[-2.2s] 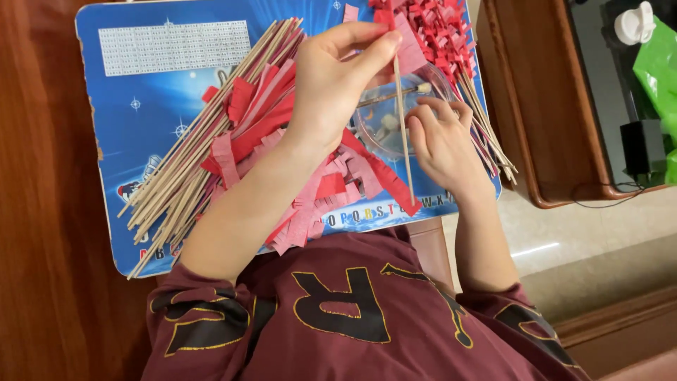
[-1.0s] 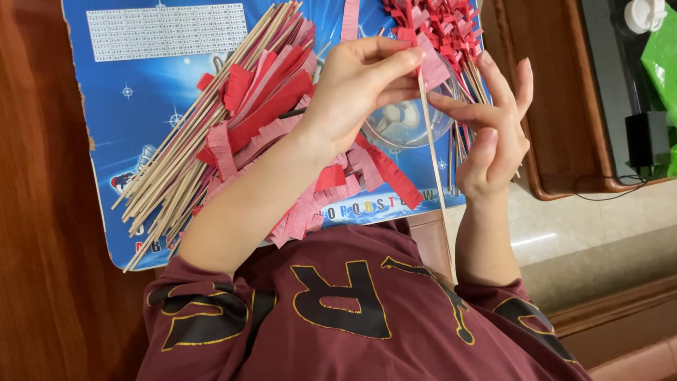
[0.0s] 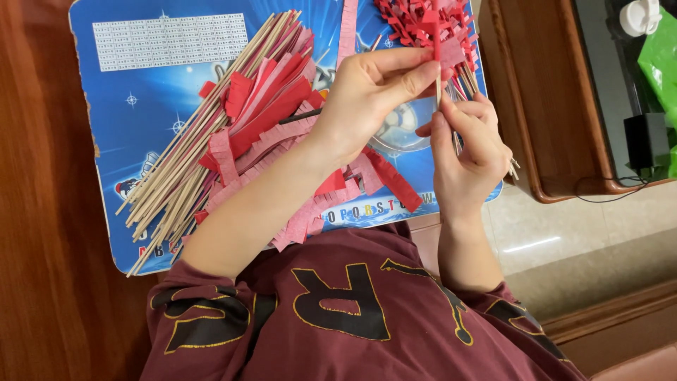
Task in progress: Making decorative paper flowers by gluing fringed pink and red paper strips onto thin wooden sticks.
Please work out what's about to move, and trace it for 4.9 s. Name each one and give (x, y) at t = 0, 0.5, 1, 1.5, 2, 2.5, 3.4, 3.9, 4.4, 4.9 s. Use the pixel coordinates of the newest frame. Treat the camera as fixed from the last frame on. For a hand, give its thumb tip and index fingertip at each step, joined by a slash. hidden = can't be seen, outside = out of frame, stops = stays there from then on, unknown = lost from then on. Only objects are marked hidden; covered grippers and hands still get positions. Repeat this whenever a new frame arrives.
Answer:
wooden stick wrapped with red paper fringe: (438, 83) (445, 96) (445, 86) (442, 90) (452, 91) (450, 97) (452, 96) (456, 83) (428, 77) (521, 57)
left hand: (427, 71)/(439, 59) (439, 95)/(452, 93) (443, 99)/(453, 99) (438, 97)/(453, 99) (442, 115)/(459, 121) (443, 108)/(457, 98) (450, 116)/(442, 108) (456, 115)/(430, 105) (444, 91)/(425, 79) (399, 44)/(401, 14)
right hand: (437, 113)/(437, 97) (454, 134)/(441, 115) (443, 134)/(434, 120) (438, 139)/(426, 132) (457, 148)/(428, 157) (539, 127)/(500, 96) (538, 129)/(487, 99) (545, 130)/(486, 101) (426, 136)/(420, 124) (525, 102)/(528, 99)

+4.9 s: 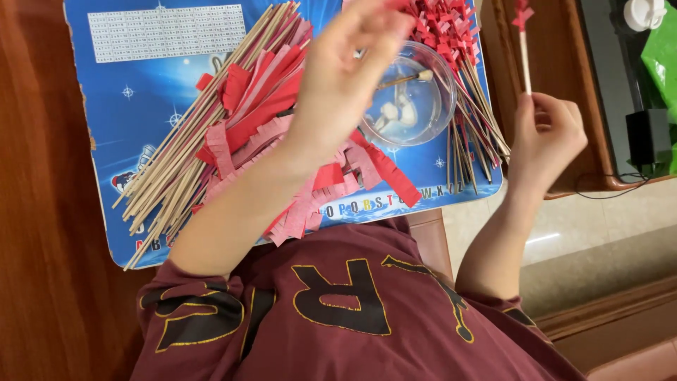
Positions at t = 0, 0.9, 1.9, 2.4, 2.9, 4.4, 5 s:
thin wooden stick: hidden hidden hidden hidden (391, 70) (511, 113) (490, 89)
fringed pink and red paper strip: hidden hidden hidden hidden hidden (254, 75) (119, 63)
left hand: (403, 37)/(405, 7) outside/(329, 5) (236, 58)/(229, 54) (226, 48)/(223, 41) (343, 118)/(350, 98) (254, 71)/(249, 65) (103, 70)/(94, 61)
right hand: (528, 98)/(531, 96) (493, 103)/(499, 99) (417, 96)/(413, 91) (420, 103)/(417, 98) (395, 105)/(379, 88) (516, 57)/(513, 60) (504, 49)/(500, 55)

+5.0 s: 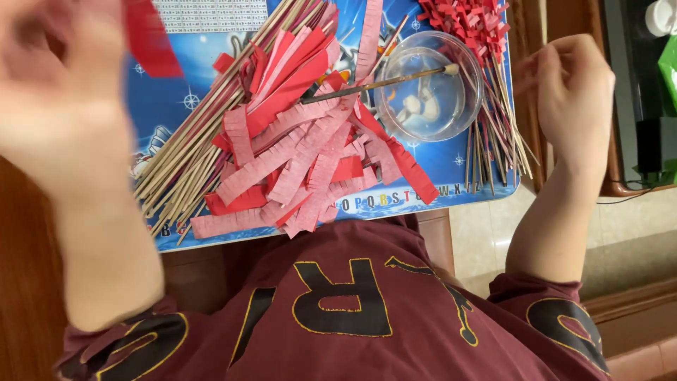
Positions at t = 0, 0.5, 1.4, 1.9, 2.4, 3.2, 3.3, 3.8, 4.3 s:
thin wooden stick: (524, 90) (428, 140) (425, 175) (547, 136) (551, 152) (576, 194) (550, 195) (482, 133) (495, 122)
fringed pink and red paper strip: (148, 37) (423, 204) (408, 202) (357, 185) (359, 182) (371, 175) (376, 171) (408, 124) (486, 57)
left hand: (132, 43)/(124, 33) (404, 208)/(414, 195) (379, 152)/(390, 150) (351, 140)/(357, 125) (351, 151)/(356, 137) (345, 156)/(351, 147) (348, 155)/(355, 142) (399, 93)/(406, 78) (471, 45)/(474, 34)
right hand: (544, 49)/(538, 55) (441, 128)/(426, 139) (437, 181)/(430, 181) (502, 120)/(506, 113) (459, 113)/(461, 121) (469, 135)/(460, 123) (460, 150)/(449, 136) (485, 132)/(476, 116) (501, 127)/(499, 109)

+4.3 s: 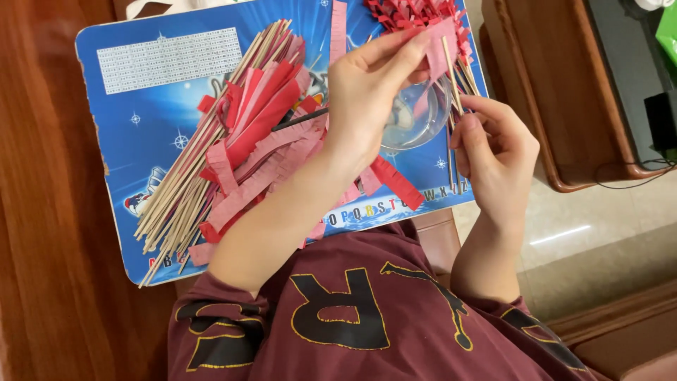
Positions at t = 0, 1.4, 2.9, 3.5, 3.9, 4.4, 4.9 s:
thin wooden stick: (461, 114) (460, 127) (452, 134) (446, 136) (443, 132) (442, 146) (445, 141)
fringed pink and red paper strip: (438, 53) (466, 71) (467, 88) (461, 99) (457, 103) (452, 81) (461, 86)
left hand: (419, 44)/(424, 32) (432, 70)/(444, 47) (439, 76)/(449, 58) (433, 74)/(446, 54) (433, 70)/(446, 57) (426, 67)/(436, 46) (435, 84)/(443, 50)
right hand: (468, 118)/(463, 101) (465, 133)/(465, 112) (447, 138)/(457, 122) (448, 138)/(441, 122) (445, 134)/(433, 118) (445, 130)/(425, 124) (451, 128)/(427, 125)

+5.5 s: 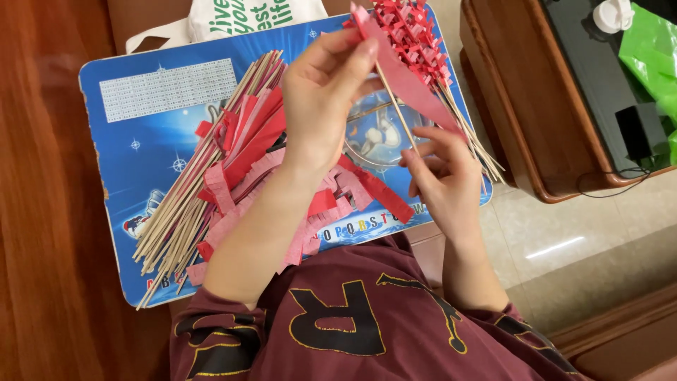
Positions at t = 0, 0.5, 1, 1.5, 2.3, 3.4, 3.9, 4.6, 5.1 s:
fringed pink and red paper strip: (402, 79) (405, 82) (410, 84) (416, 83) (417, 95) (428, 94) (424, 90) (423, 92) (411, 87)
left hand: (370, 53)/(376, 39) (367, 53)/(378, 40) (374, 58)/(389, 51) (385, 69)/(401, 52) (392, 80)/(413, 68) (400, 78)/(420, 70) (407, 92)/(417, 77) (396, 79)/(416, 74) (391, 69)/(401, 67)
right hand: (407, 155)/(415, 138) (408, 154)/(417, 149) (411, 153)/(417, 150) (416, 155)/(417, 150) (419, 156)/(415, 157) (422, 153)/(414, 152) (428, 156)/(409, 156) (425, 154)/(409, 153) (410, 159)/(401, 150)

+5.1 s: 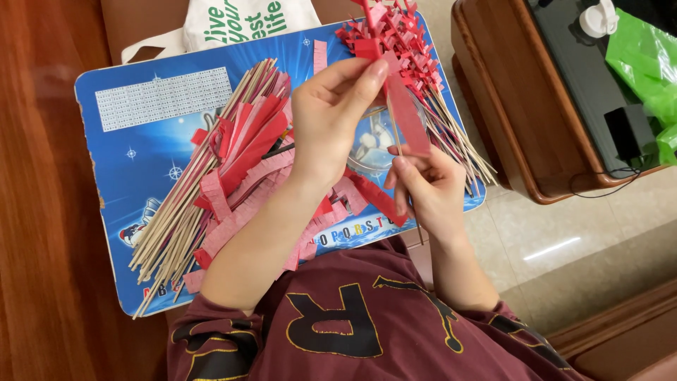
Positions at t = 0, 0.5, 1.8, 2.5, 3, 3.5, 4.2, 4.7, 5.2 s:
thin wooden stick: (395, 129) (404, 130) (407, 133) (403, 131) (408, 128) (410, 127) (415, 131) (395, 126) (374, 122)
fringed pink and red paper strip: (399, 90) (410, 88) (409, 82) (410, 90) (414, 87) (418, 87) (420, 93) (403, 77) (375, 70)
left hand: (379, 73)/(389, 70) (382, 76)/(400, 65) (391, 86)/(410, 87) (394, 80)/(404, 74) (396, 87)/(408, 80) (403, 96)/(411, 89) (407, 102)/(418, 95) (391, 88)/(396, 82) (361, 66)/(364, 66)
right hand: (401, 160)/(392, 152) (410, 155)/(396, 153) (418, 158)/(397, 160) (402, 154)/(392, 144) (415, 149)/(393, 150) (420, 151)/(395, 153) (431, 146)/(403, 153) (422, 127)/(410, 119) (419, 113)/(398, 106)

